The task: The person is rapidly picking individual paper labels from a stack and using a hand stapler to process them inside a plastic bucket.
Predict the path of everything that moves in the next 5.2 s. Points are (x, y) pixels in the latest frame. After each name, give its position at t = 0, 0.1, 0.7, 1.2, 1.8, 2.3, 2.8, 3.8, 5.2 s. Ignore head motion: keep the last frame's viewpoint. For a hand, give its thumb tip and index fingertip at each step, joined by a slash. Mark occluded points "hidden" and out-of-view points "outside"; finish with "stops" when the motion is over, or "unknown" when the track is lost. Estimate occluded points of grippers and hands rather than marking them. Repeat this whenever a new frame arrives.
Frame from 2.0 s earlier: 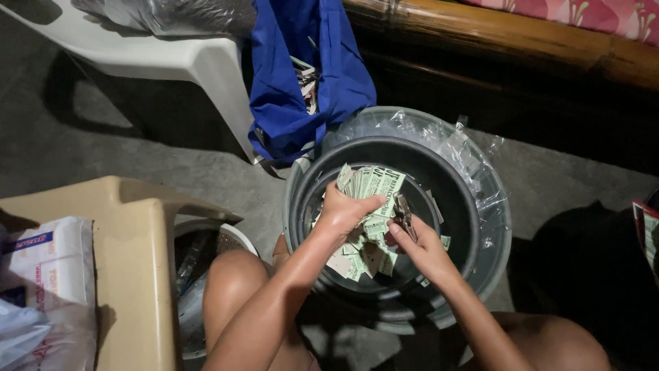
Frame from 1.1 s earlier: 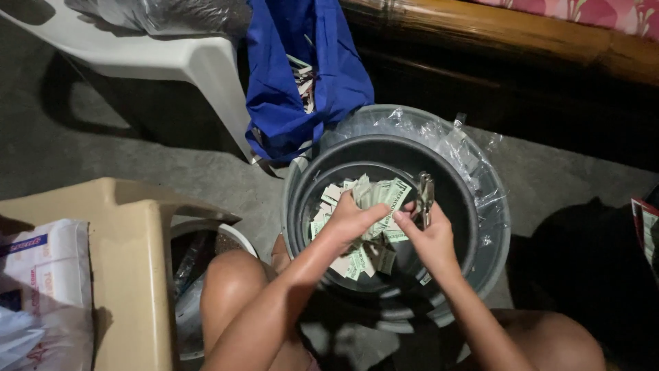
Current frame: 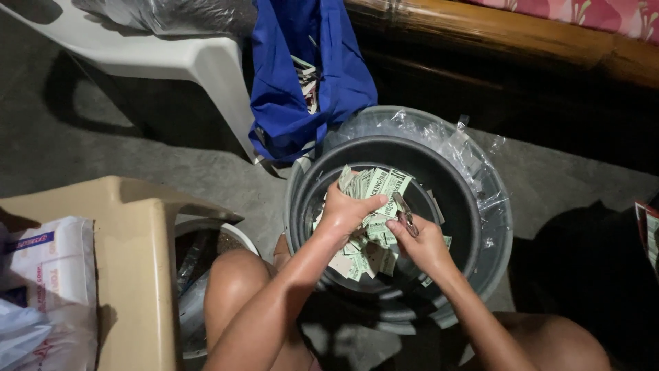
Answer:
stack of green paper labels: (370, 185) (366, 183) (381, 205) (359, 183) (355, 181) (359, 183) (368, 189) (385, 215) (378, 195)
metal hand stapler: (405, 213) (408, 211) (444, 193) (402, 214) (405, 211) (405, 215) (402, 220) (427, 207) (434, 200)
left hand: (384, 204)/(362, 185) (379, 197)/(358, 183) (404, 234)/(390, 208) (378, 195)/(361, 179) (379, 185)/(359, 177) (372, 195)/(338, 184) (383, 204)/(366, 188) (413, 228)/(397, 219) (387, 209)/(374, 189)
right hand: (388, 226)/(400, 237) (386, 224)/(398, 233) (410, 210)/(418, 198) (384, 228)/(389, 227) (387, 225)/(393, 231) (390, 230)/(392, 226) (382, 230)/(386, 230) (399, 221)/(410, 207) (405, 217)/(409, 212)

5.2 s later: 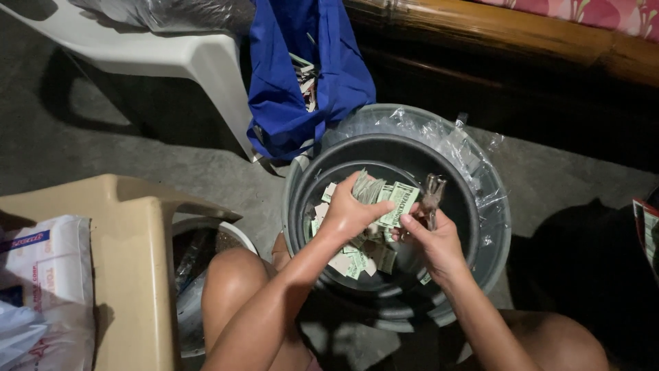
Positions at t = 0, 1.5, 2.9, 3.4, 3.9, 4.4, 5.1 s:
stack of green paper labels: (377, 194) (358, 182) (401, 205) (384, 203) (380, 199) (367, 182) (362, 181)
metal hand stapler: (432, 199) (406, 211) (451, 195) (448, 189) (424, 193) (402, 215) (417, 206)
left hand: (386, 208)/(372, 188) (371, 200)/(362, 180) (401, 224)/(412, 179) (406, 214)/(400, 216) (402, 213)/(394, 200) (384, 200)/(366, 183) (376, 191)/(370, 184)
right hand: (404, 216)/(408, 211) (387, 225)/(397, 228) (422, 216)/(420, 202) (414, 210)/(422, 192) (399, 214)/(408, 199) (389, 228)/(394, 227) (396, 216)/(404, 222)

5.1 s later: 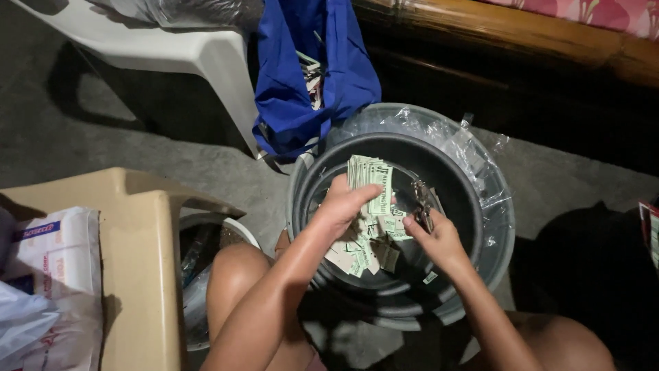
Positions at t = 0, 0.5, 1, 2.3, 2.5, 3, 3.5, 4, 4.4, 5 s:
stack of green paper labels: (369, 178) (370, 179) (366, 178) (369, 180) (373, 181) (374, 181) (373, 181) (369, 179) (371, 182) (383, 192)
metal hand stapler: (422, 205) (406, 213) (420, 207) (408, 213) (405, 217) (408, 214) (409, 214) (408, 213) (411, 211) (454, 191)
left hand: (382, 189)/(376, 182) (393, 200)/(371, 177) (388, 186)/(357, 177) (389, 198)/(367, 177) (393, 203)/(374, 183) (385, 204)/(373, 184) (388, 203)/(371, 179) (386, 199)/(370, 176) (385, 202)/(374, 180) (403, 223)/(391, 193)
right hand: (401, 214)/(408, 221) (390, 224)/(403, 236) (398, 221)/(408, 228) (387, 229)/(395, 231) (384, 230)/(393, 233) (384, 224)/(399, 236) (388, 226)/(405, 239) (390, 227)/(403, 228) (407, 226)/(415, 217) (414, 208)/(422, 197)

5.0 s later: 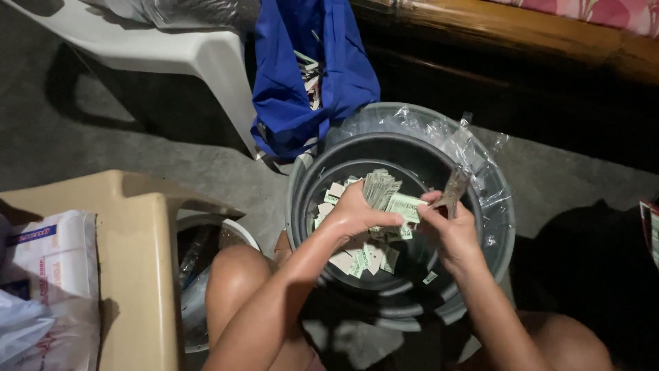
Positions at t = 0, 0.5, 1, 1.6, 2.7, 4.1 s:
stack of green paper labels: (382, 192) (365, 176) (358, 170) (363, 177) (372, 183) (364, 178)
metal hand stapler: (453, 191) (403, 217) (416, 207) (402, 215) (412, 205) (402, 217)
left hand: (402, 223)/(390, 193) (384, 190)/(370, 170) (378, 183)/(365, 177) (380, 194)/(358, 182) (391, 199)/(376, 188) (382, 190)/(360, 169)
right hand: (413, 208)/(421, 196) (385, 227)/(391, 230) (395, 221)/(406, 230) (383, 231)/(388, 228) (391, 219)/(400, 219) (384, 230)/(395, 236)

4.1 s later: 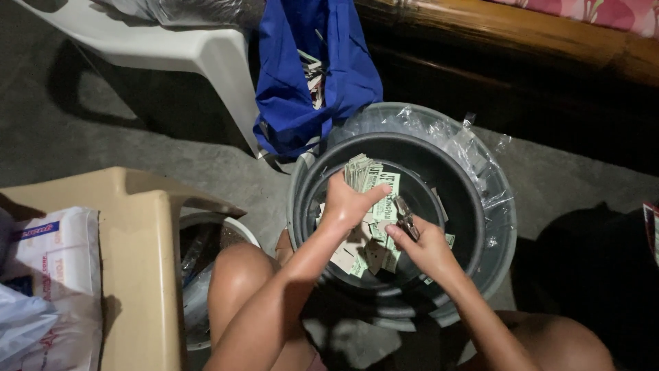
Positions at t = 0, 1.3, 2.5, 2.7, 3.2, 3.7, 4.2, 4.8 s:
metal hand stapler: (405, 217) (407, 214) (428, 208) (418, 216) (418, 212) (405, 217) stops
left hand: (386, 190)/(363, 169) (389, 195)/(366, 179) (386, 195)/(372, 186) stops
right hand: (386, 230)/(398, 236) (388, 227)/(405, 241) (407, 227)/(421, 227) (401, 230)/(417, 231) (399, 228)/(412, 227) (387, 230)/(400, 242) (391, 230)/(399, 232) (381, 231)/(391, 233)

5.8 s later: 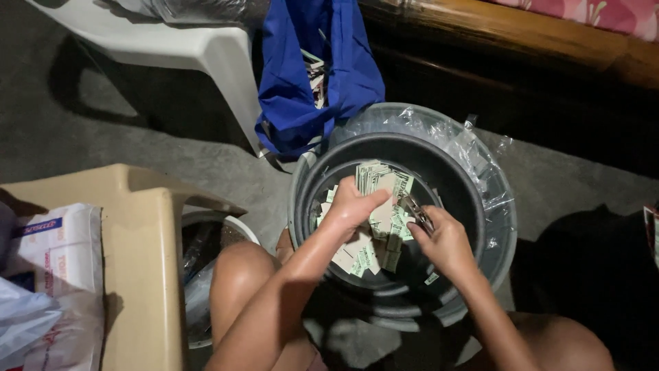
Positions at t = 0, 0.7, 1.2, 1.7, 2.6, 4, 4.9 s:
stack of green paper labels: (375, 180) (377, 184) (373, 186) (390, 193) (377, 185) (383, 186) (376, 180)
metal hand stapler: (417, 213) (426, 211) (441, 201) (423, 206) (453, 198) (436, 206) (412, 213)
left hand: (386, 195)/(375, 187) (387, 202)/(378, 193) (388, 204)/(381, 194) (401, 207)/(393, 199) (394, 200)/(378, 190) (406, 200)/(389, 195) (395, 198)/(359, 179)
right hand: (409, 227)/(417, 213) (414, 225)/(425, 217) (423, 218)/(435, 218) (388, 227)/(409, 208) (423, 210)/(428, 208) (416, 229)/(421, 219) (397, 227)/(410, 241)

